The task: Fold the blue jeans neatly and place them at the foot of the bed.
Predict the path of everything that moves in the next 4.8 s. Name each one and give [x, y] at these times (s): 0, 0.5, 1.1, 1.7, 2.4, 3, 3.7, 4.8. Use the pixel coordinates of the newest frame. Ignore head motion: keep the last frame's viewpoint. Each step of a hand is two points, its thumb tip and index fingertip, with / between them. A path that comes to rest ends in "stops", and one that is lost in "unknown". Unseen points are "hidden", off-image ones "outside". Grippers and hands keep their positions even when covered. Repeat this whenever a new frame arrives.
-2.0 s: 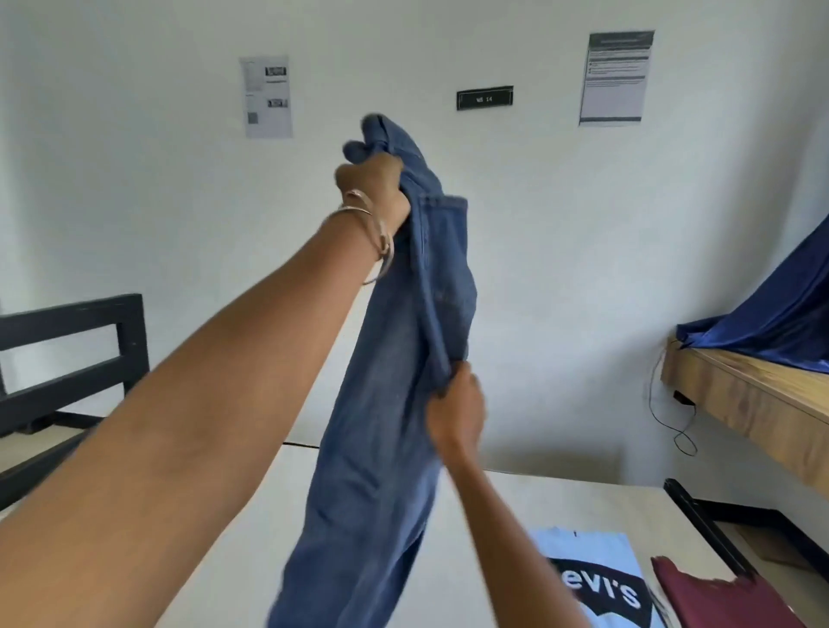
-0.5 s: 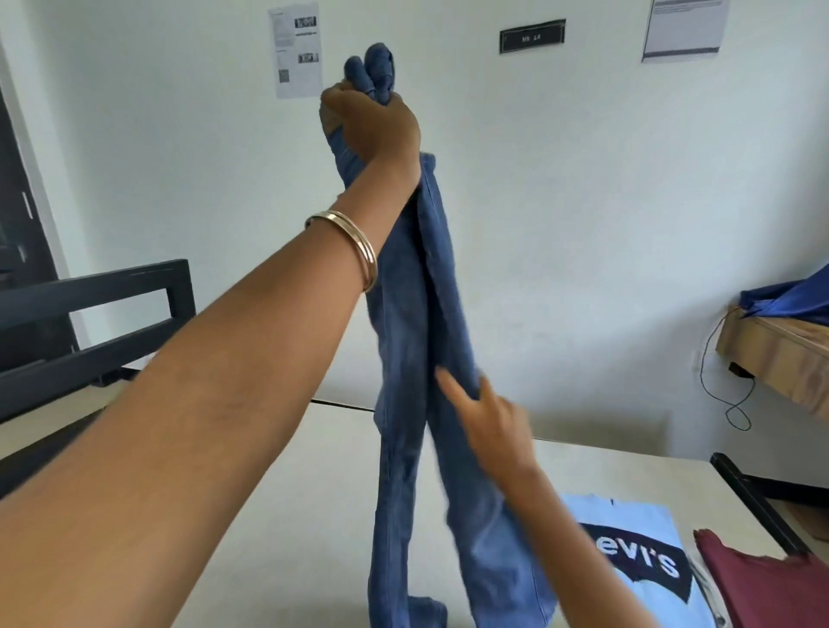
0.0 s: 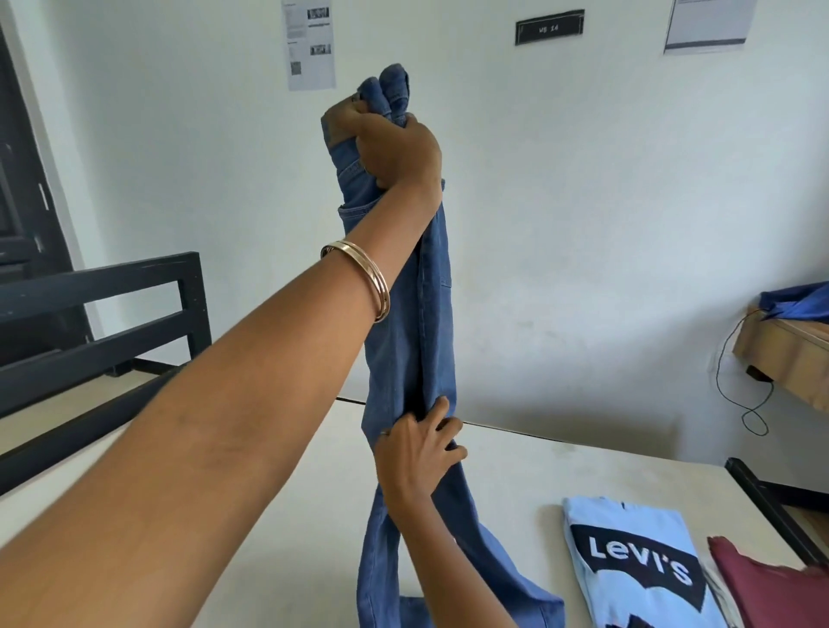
blue jeans: [412, 363] [457, 408] [362, 469] [335, 590] [330, 583] [342, 590] [373, 585] [351, 600]
left hand: [400, 130]/[374, 121] [265, 254]/[250, 255] [171, 414]/[176, 420] [239, 607]/outside [449, 601]/[441, 551] outside/[473, 621] [577, 624]/[578, 616] outside
right hand: [378, 455]/[394, 453] [527, 439]/[529, 439] [416, 533]/[404, 508] [393, 622]/outside [496, 580]/[491, 602] outside outside outside

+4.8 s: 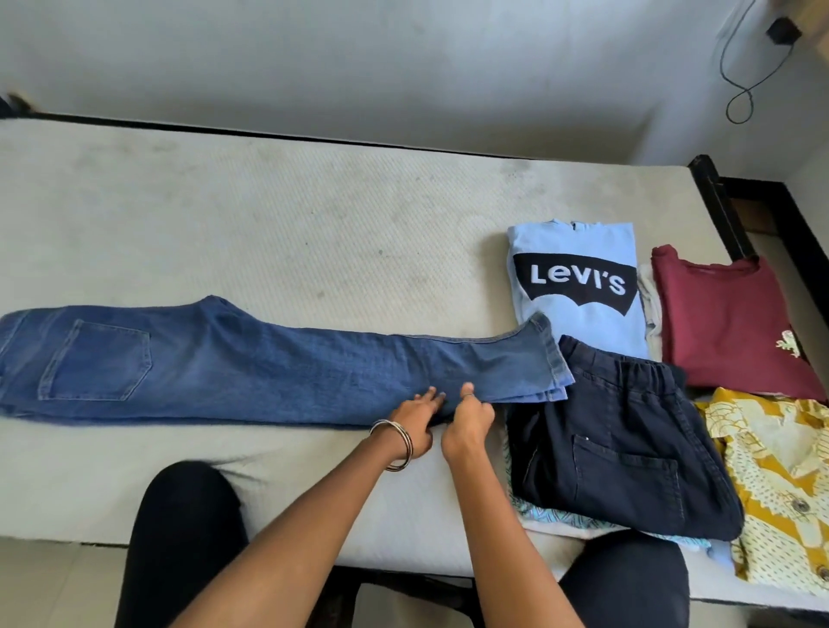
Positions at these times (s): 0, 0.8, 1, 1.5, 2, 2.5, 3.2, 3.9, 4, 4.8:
blue jeans: [272, 369] [138, 366] [151, 368] [206, 358] [322, 372] [325, 379] [322, 373] [332, 373] [324, 374] [314, 371]
left hand: [423, 425]/[439, 386] [67, 390]/[80, 399] [109, 383]/[47, 411] [139, 374]/[123, 376] [215, 352]/[188, 320] [346, 386]/[348, 350] [427, 459]/[431, 455] [311, 365]/[299, 339] [278, 352]/[264, 343] [206, 340]/[192, 340]
right hand: [461, 382]/[460, 388] [134, 401]/[138, 370] [279, 368]/[316, 356] [359, 370]/[353, 356] [460, 375]/[476, 365] [462, 361]/[465, 349] [465, 343]/[464, 342] [380, 388]/[388, 352] [372, 383]/[390, 353] [311, 372]/[327, 344]

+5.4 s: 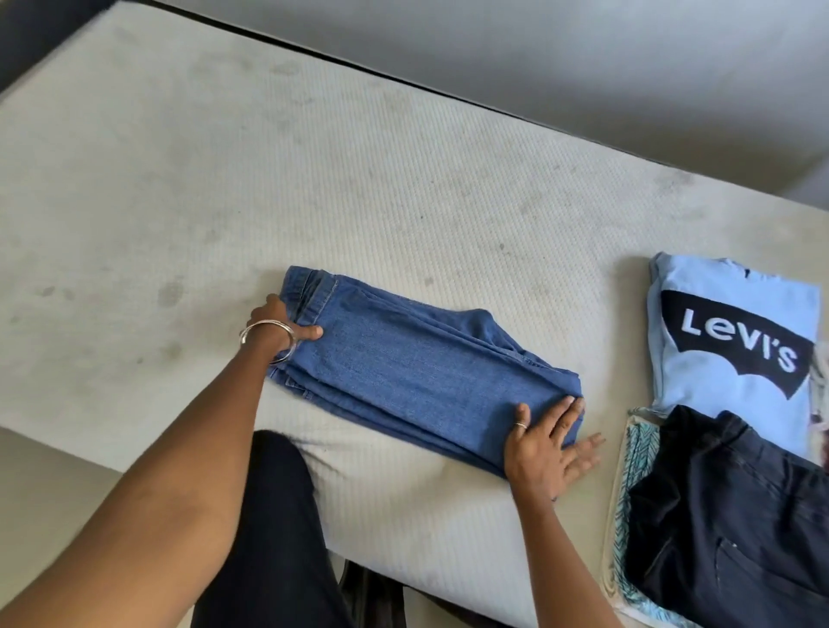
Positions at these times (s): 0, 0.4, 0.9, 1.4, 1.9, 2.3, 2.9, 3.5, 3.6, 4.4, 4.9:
blue jeans: [421, 375] [432, 383] [499, 394] [510, 408] [511, 419] [515, 428] [530, 427] outside outside [786, 560] [802, 550]
left hand: [328, 334]/[279, 308] [332, 321]/[324, 302] [505, 342]/[463, 334] [439, 384]/[440, 360] [454, 446]/[436, 431] [426, 373]/[406, 372] [490, 367]/[465, 391] [738, 401]/[690, 433] outside/[760, 461] [752, 530]/[757, 437] [736, 521]/[746, 438]
right hand: [524, 405]/[567, 403] [399, 337]/[440, 326] [479, 336]/[458, 347] [564, 407]/[591, 396] [561, 368]/[579, 404] [573, 334]/[587, 331] [574, 405]/[556, 424] outside outside [743, 509]/[795, 453] [760, 515]/[798, 458]

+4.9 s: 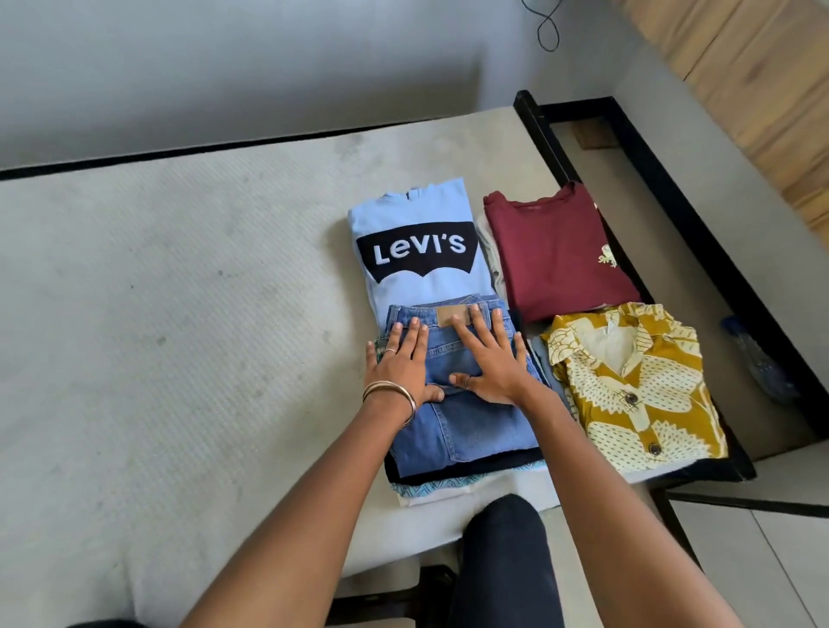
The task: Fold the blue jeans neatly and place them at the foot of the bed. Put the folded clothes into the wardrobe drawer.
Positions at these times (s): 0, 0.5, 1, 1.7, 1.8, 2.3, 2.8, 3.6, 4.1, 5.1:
left hand: [441, 388]/[422, 325] [447, 487]/[440, 440] [740, 546]/[729, 532] unknown
right hand: [455, 373]/[459, 318] [530, 478]/[534, 438] outside unknown

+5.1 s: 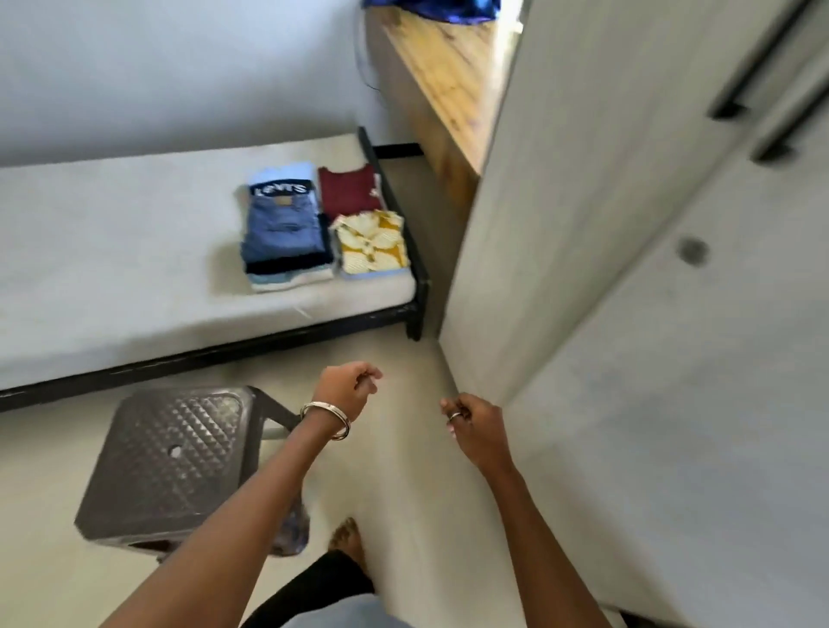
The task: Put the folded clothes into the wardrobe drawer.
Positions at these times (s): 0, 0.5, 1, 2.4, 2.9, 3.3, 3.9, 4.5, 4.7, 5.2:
blue jeans: [281, 228] [281, 228] [281, 228] [277, 174] [371, 195] [439, 334] outside outside hidden outside
stack of folded dark pants and patterned clothes: [288, 267] [288, 267] [288, 267] [278, 240] [341, 278] [371, 401] outside outside outside outside
left hand: [363, 383]/[378, 381] [238, 276]/[244, 277] [232, 202]/[231, 221] [258, 182]/[268, 203] [374, 198]/[377, 223] [473, 338]/[465, 361] outside outside outside outside
right hand: [442, 399]/[450, 422] [335, 250]/[340, 265] [311, 202]/[316, 216] [308, 191]/[314, 210] [409, 244]/[410, 265] [453, 439]/[448, 448] outside outside outside outside

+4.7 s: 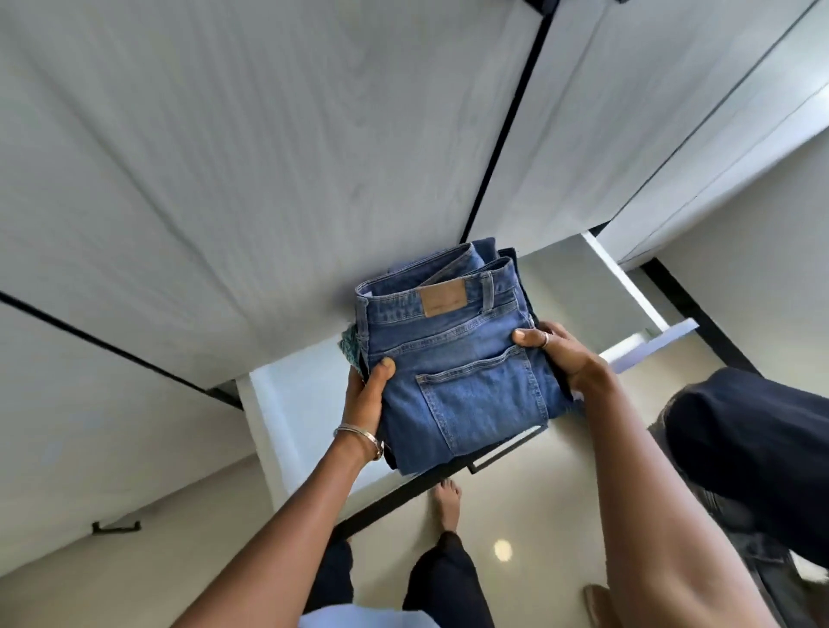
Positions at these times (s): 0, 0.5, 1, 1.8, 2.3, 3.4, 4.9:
blue jeans: [456, 360] [486, 324] [458, 313] [495, 352] [495, 352] hidden hidden
stack of folded dark pants and patterned clothes: [551, 382] [482, 432] [452, 416] [467, 412] [467, 412] hidden hidden
white wardrobe drawer with black handle: [557, 324] [557, 324] [557, 324] [557, 324] [466, 365] [433, 313] [433, 313]
white wardrobe drawer with black handle: hidden hidden hidden hidden hidden [426, 351] [462, 404]
left hand: [399, 362]/[393, 358] [395, 369]/[400, 392] [374, 352]/[371, 381] [502, 503]/[478, 426] [450, 407]/[416, 426] [408, 390]/[410, 363] [424, 481]/[434, 467]
right hand: [506, 339]/[499, 339] [475, 339]/[477, 355] [452, 331]/[463, 343] [527, 491]/[488, 442] [475, 404]/[498, 376] [448, 371]/[434, 354] [495, 443]/[494, 446]

